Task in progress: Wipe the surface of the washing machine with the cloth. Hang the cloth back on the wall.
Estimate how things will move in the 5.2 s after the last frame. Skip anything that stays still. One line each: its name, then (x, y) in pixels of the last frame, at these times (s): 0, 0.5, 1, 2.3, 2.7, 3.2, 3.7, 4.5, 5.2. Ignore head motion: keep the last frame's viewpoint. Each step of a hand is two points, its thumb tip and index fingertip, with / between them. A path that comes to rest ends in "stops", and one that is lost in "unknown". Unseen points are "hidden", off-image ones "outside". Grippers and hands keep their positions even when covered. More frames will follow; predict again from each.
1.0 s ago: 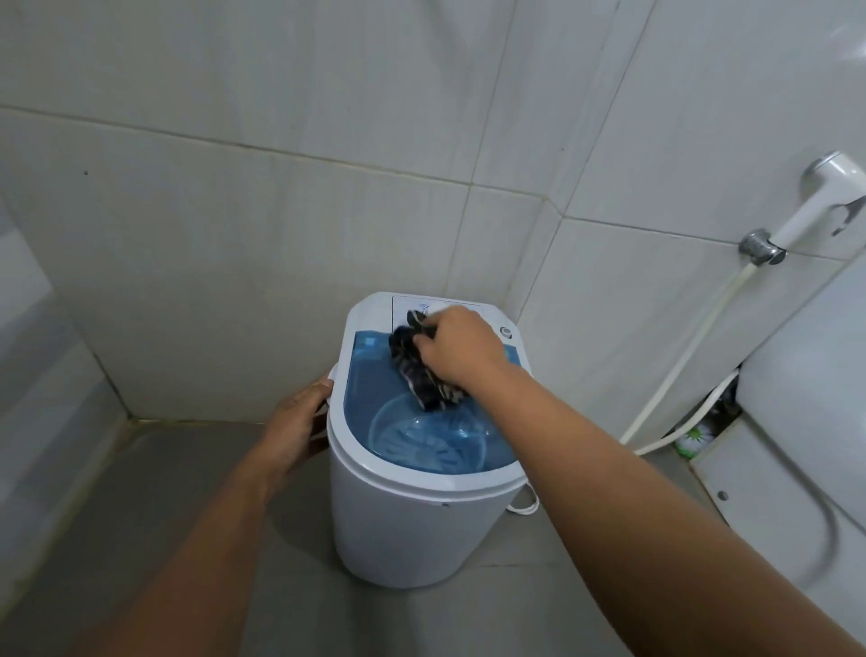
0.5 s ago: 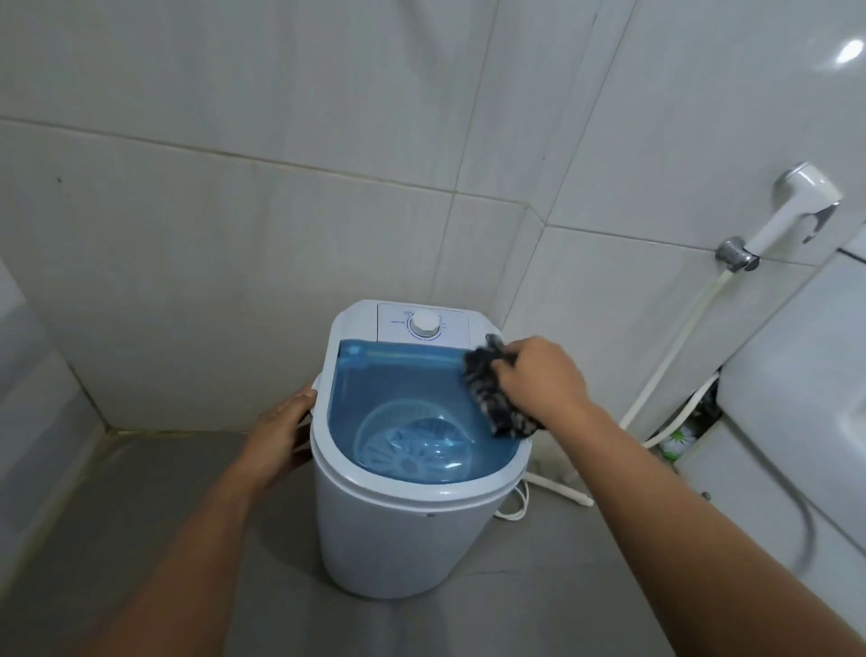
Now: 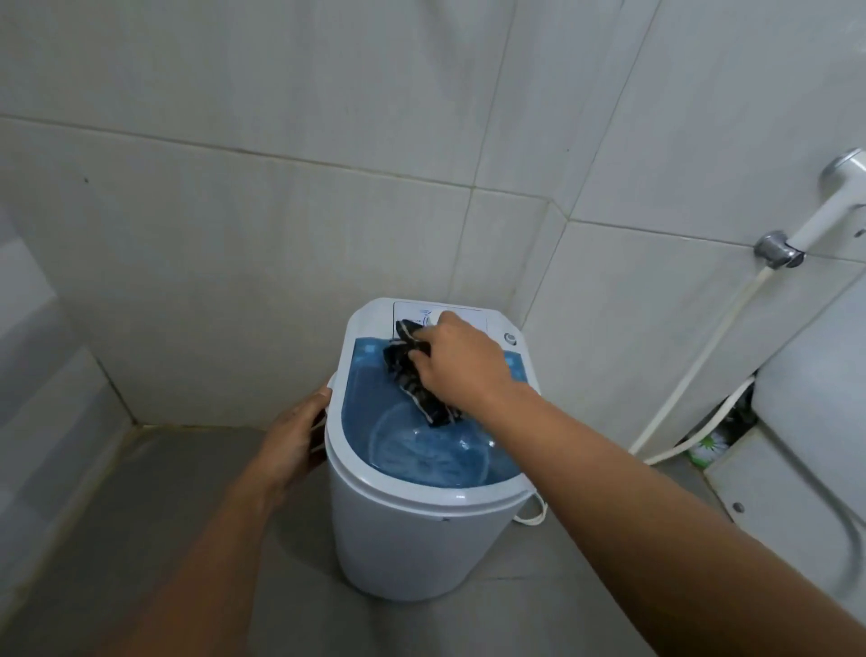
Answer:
black plaid cloth: (418, 374) (402, 313) (376, 318) (358, 405) (360, 429) (446, 376) outside hidden hidden
left hand: (334, 390)/(350, 393) (332, 391)/(349, 391) (331, 392)/(348, 389) (331, 391)/(348, 394) (334, 393)/(352, 402) (336, 396)/(347, 399) outside unknown
right hand: (413, 349)/(419, 346) (408, 291)/(415, 291) (363, 294)/(371, 292) (396, 419)/(361, 369) (403, 444)/(365, 392) (474, 409)/(457, 355) outside unknown

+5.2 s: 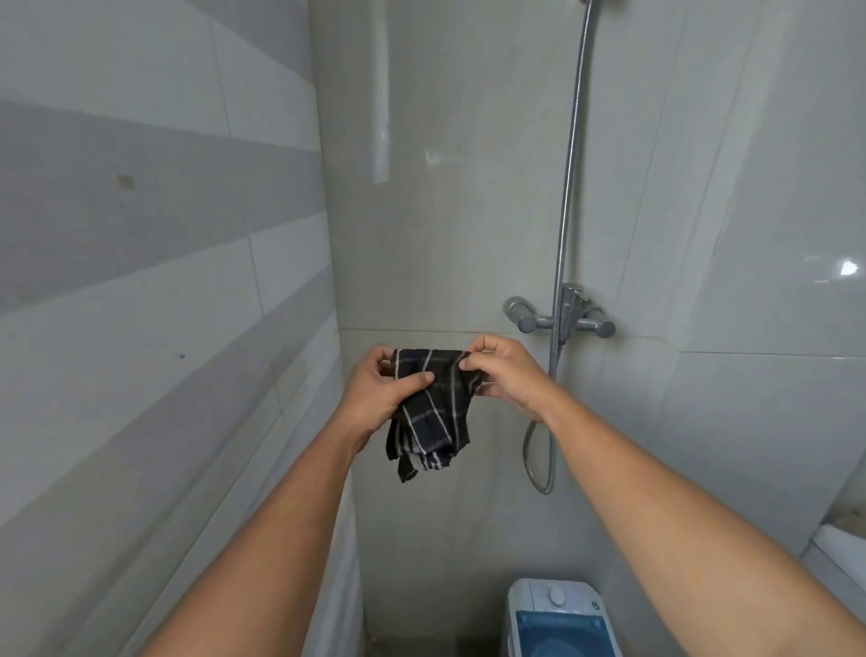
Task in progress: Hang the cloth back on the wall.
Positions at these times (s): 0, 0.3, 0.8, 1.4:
black plaid cloth: (430, 408) (439, 410) (423, 412) (406, 379)
left hand: (433, 379)/(409, 370) (423, 385)/(399, 390) (413, 368)/(414, 365) (388, 361)/(394, 363)
right hand: (459, 367)/(464, 361) (446, 354)/(444, 341) (440, 376)/(441, 375) (424, 364)/(414, 360)

